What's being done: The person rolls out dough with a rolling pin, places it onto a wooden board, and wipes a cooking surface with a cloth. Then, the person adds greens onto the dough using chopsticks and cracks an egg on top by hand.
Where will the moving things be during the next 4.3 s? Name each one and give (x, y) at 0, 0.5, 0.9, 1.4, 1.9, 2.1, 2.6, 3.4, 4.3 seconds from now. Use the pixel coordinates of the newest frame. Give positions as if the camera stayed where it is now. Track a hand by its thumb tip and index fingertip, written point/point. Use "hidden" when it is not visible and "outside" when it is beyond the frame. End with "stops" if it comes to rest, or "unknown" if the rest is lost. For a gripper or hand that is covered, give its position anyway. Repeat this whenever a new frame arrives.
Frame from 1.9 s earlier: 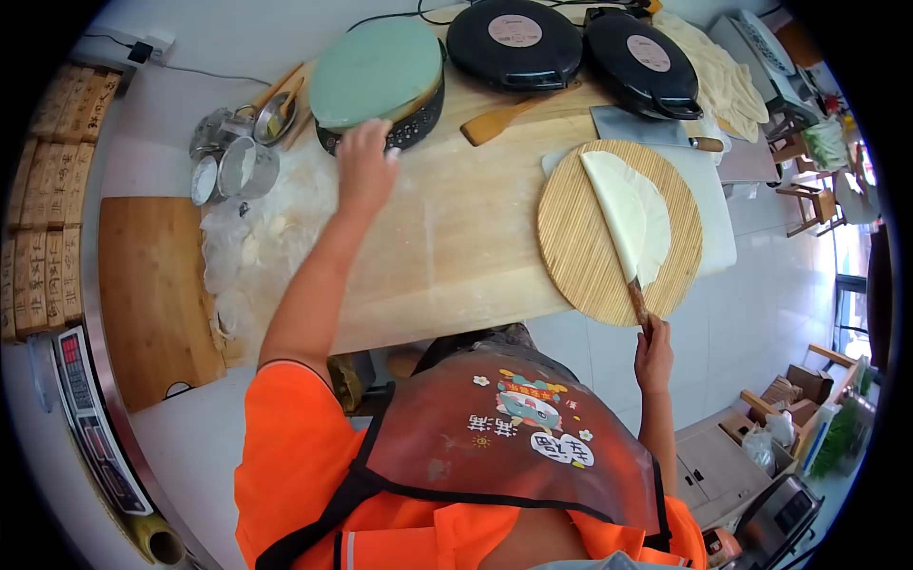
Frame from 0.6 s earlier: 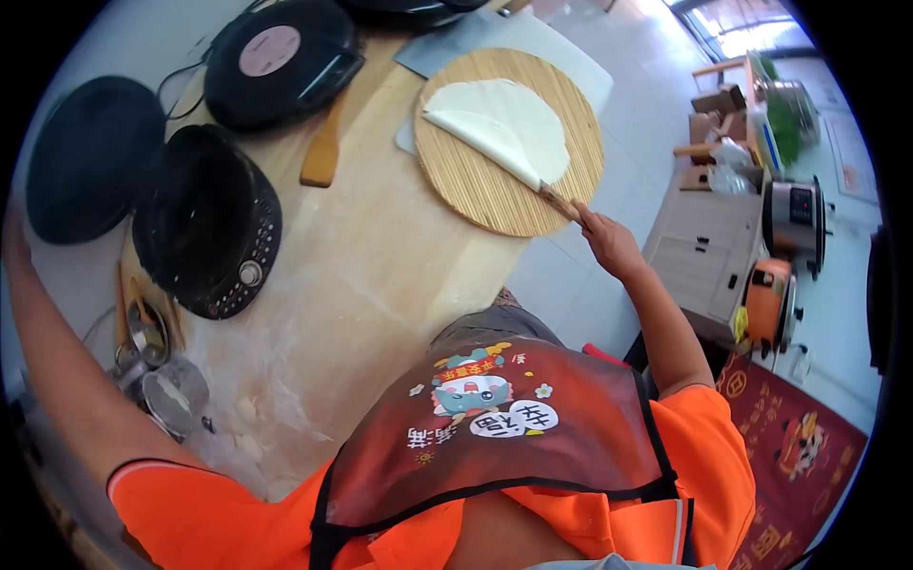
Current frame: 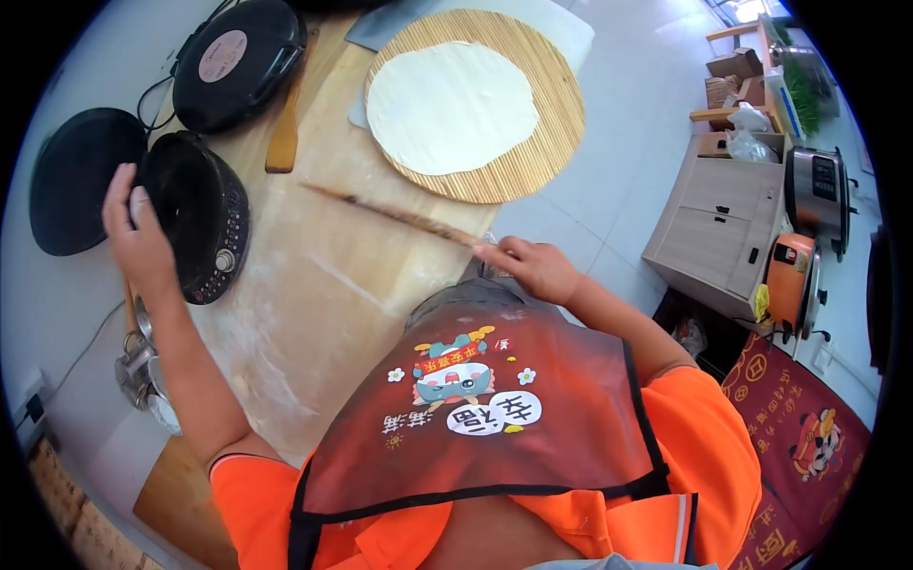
wooden rolling pin: (414, 221) (353, 222) stops
round dough sheet: (451, 108) (456, 100) (457, 100) (435, 133) stops
yellow cloth: hidden hidden hidden hidden (511, 524) (511, 524) (483, 493) (254, 370) (185, 278)
left hand: (140, 186)/(135, 160) (481, 171)/(487, 160) (501, 176)/(509, 169) (428, 239)/(423, 218) (415, 447)/(406, 444) (439, 486)/(434, 485) (497, 493)/(500, 496) (337, 434)/(311, 431) (338, 418)/(316, 421)
right hand: (514, 265)/(478, 248) (519, 174)/(511, 161) (525, 163)/(522, 159) (562, 94)/(560, 107) (457, 91)/(445, 84) (380, 251)/(370, 250) (355, 380)/(349, 386) (246, 333)/(229, 323) (200, 248)/(196, 254)

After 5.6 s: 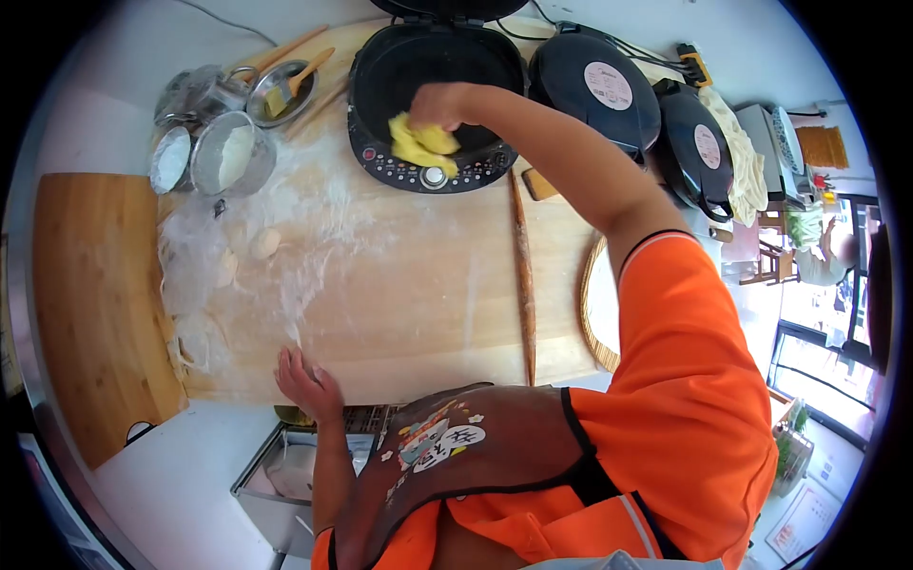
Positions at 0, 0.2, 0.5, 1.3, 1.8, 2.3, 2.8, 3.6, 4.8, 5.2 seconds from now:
yellow cloth: (422, 142) (370, 82) (388, 141) (318, 420) (281, 489) (280, 536) (278, 536) hidden (267, 536) (267, 536)
piece of white dough: (264, 244) (264, 244) (264, 244) (264, 244) (264, 244) (264, 244) (264, 244) (270, 246) hidden (361, 368)
left hand: (315, 368)/(296, 351) (315, 369)/(297, 352) (316, 368)/(296, 350) (271, 424)/(252, 385) (283, 506)/(272, 497) (300, 512)/(284, 520) (286, 512)/(273, 521) (280, 254)/(268, 237) (336, 314)/(352, 300) (331, 361)/(347, 332)
right hand: (417, 129)/(418, 120) (381, 82)/(373, 68) (410, 129)/(395, 123) (313, 371)/(296, 381) (311, 502)/(289, 517) (382, 414)/(361, 403) (440, 397)/(430, 383) (436, 337)/(425, 305) (345, 327)/(330, 295) (360, 380)/(339, 358)

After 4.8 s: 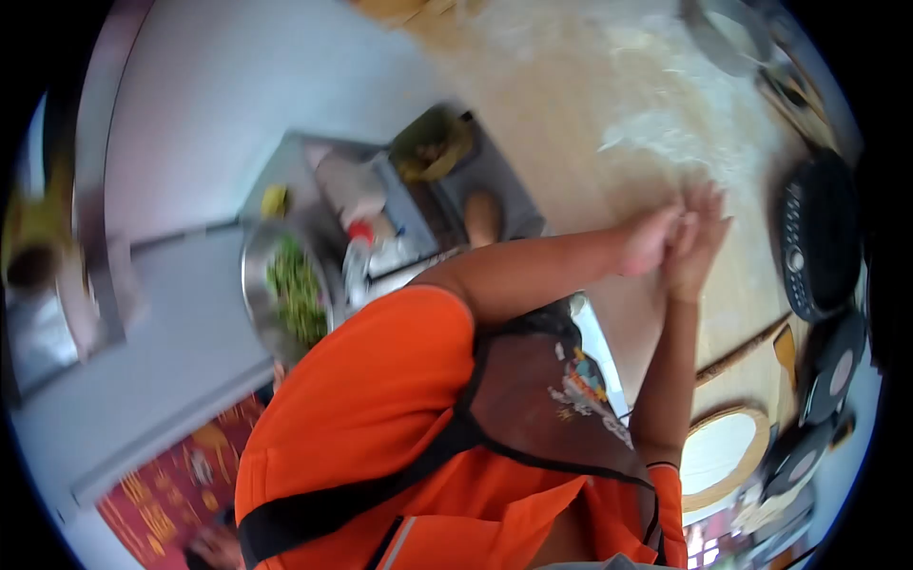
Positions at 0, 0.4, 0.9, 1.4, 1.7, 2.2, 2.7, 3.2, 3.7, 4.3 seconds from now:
wooden rolling pin: (739, 355) (739, 355) (739, 355) (739, 355) (739, 355) (739, 355) (739, 355) (739, 355) (739, 355) (712, 372)
piece of white dough: hidden (656, 259) (709, 279) (708, 319) (705, 345) (718, 334) (689, 344) (689, 341) (711, 290) (730, 231)
left hand: (679, 191)/(701, 208) (658, 207)/(675, 212) (673, 145)/(669, 83) (696, 134)/(740, 128) (638, 180)/(684, 136) (721, 224)/(768, 201) (738, 14)/(749, 11) (714, 11)/(705, 10) (741, 121)/(746, 123) (690, 240)/(720, 218)
right hand: (686, 211)/(697, 180) (662, 254)/(672, 219) (701, 277)/(698, 257) (694, 291)/(696, 273) (693, 315)/(697, 295) (702, 337)/(701, 314) (675, 335)/(679, 319) (681, 322)/(684, 307) (704, 202)/(730, 187) (661, 402)/(682, 402)

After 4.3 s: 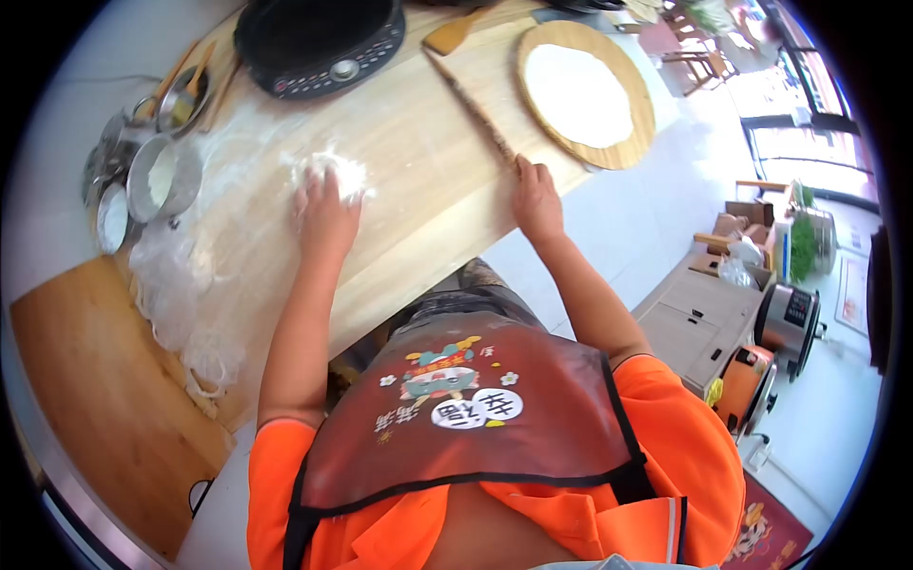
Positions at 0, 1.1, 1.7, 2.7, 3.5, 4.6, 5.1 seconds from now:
wooden rolling pin: (488, 125) (361, 205) (396, 235) (379, 216) (382, 202) (411, 216) (471, 129)
piece of white dough: (331, 178) (350, 205) (350, 205) (350, 205) (350, 205) (363, 209) (438, 123)
left hand: (359, 198)/(331, 170) (323, 200)/(284, 186) (343, 242)/(311, 219) (308, 220)/(279, 199) (324, 211)/(292, 188) (393, 250)/(386, 235) (355, 169)/(324, 139)
right hand: (524, 185)/(521, 160) (412, 181)/(393, 142) (440, 220)/(415, 181) (436, 202)/(409, 163) (445, 186)/(425, 145) (501, 232)/(495, 227) (544, 187)/(540, 181)

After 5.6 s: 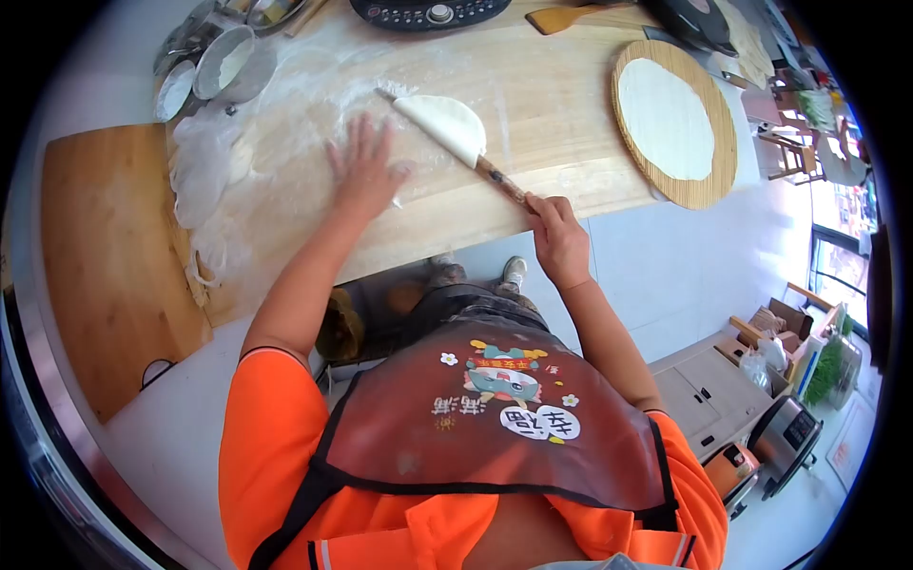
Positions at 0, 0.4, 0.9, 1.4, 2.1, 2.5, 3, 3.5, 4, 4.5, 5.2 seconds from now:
wooden rolling pin: (471, 155) (455, 207) (458, 199) (510, 177) (497, 178) (488, 156) (557, 162) (486, 146) (475, 201) (480, 208) (479, 160)
piece of white dough: (447, 125) (437, 158) (451, 168) (506, 118) (474, 138) (474, 130) (535, 110) (474, 132) (479, 134) (483, 151) (504, 126)
left hand: (419, 160)/(401, 119) (431, 211)/(435, 170) (420, 166)/(419, 129) (527, 149)/(524, 111) (470, 172)/(474, 135) (460, 86)/(454, 55) (629, 147)/(641, 110) (413, 136)/(419, 146) (443, 213)/(454, 170) (475, 177)/(485, 139) (436, 138)/(438, 141)
right hand: (543, 218)/(536, 197) (554, 261)/(531, 235) (525, 256)/(517, 228) (542, 268)/(541, 234) (596, 229)/(573, 203) (568, 214)/(552, 186) (590, 273)/(592, 238) (558, 213)/(547, 184) (587, 256)/(560, 228) (536, 284)/(533, 250) (540, 245)/(535, 209)

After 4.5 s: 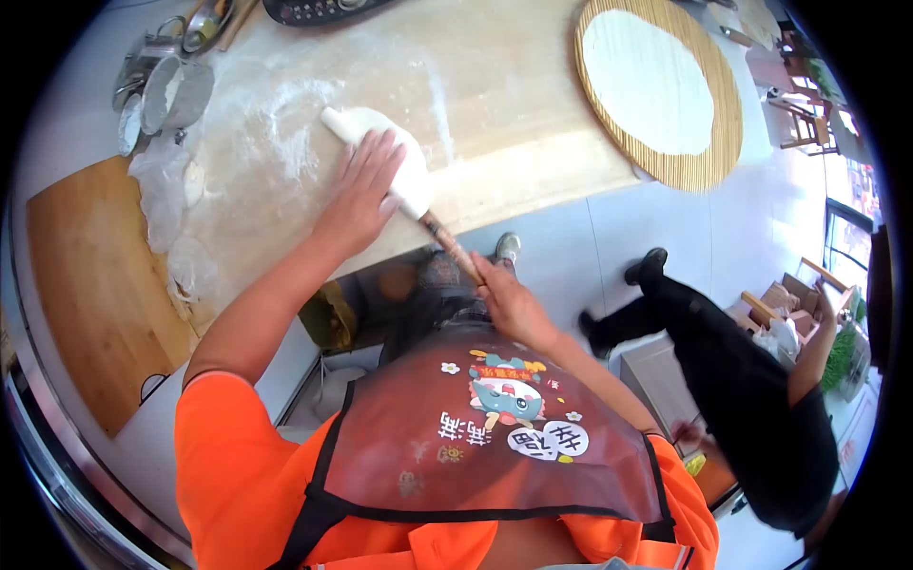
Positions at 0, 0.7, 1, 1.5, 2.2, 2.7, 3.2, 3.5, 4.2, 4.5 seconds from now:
wooden rolling pin: (417, 209) (408, 156) (449, 144) (570, 92) (422, 199) (424, 182) (504, 157) (379, 175) (422, 212) (436, 155)
piece of white dough: (385, 157) (428, 113) (430, 103) (540, 26) (418, 137) (414, 145) (475, 88) (420, 128) (403, 136) (416, 123)
left hand: (408, 175)/(414, 131) (364, 136)/(371, 137) (409, 214)/(405, 163) (468, 108)/(459, 50) (402, 203)/(412, 157) (399, 123)/(402, 80) (546, 141)/(558, 90) (344, 155)/(358, 162) (397, 214)/(406, 168) (417, 81)/(409, 43)
right hand: (490, 287)/(483, 249) (488, 245)/(478, 205) (530, 213)/(516, 211) (623, 201)/(607, 181) (509, 279)/(495, 249) (480, 252)/(467, 223) (536, 258)/(537, 222) (456, 246)/(442, 212) (550, 265)/(517, 237) (522, 220)/(501, 184)

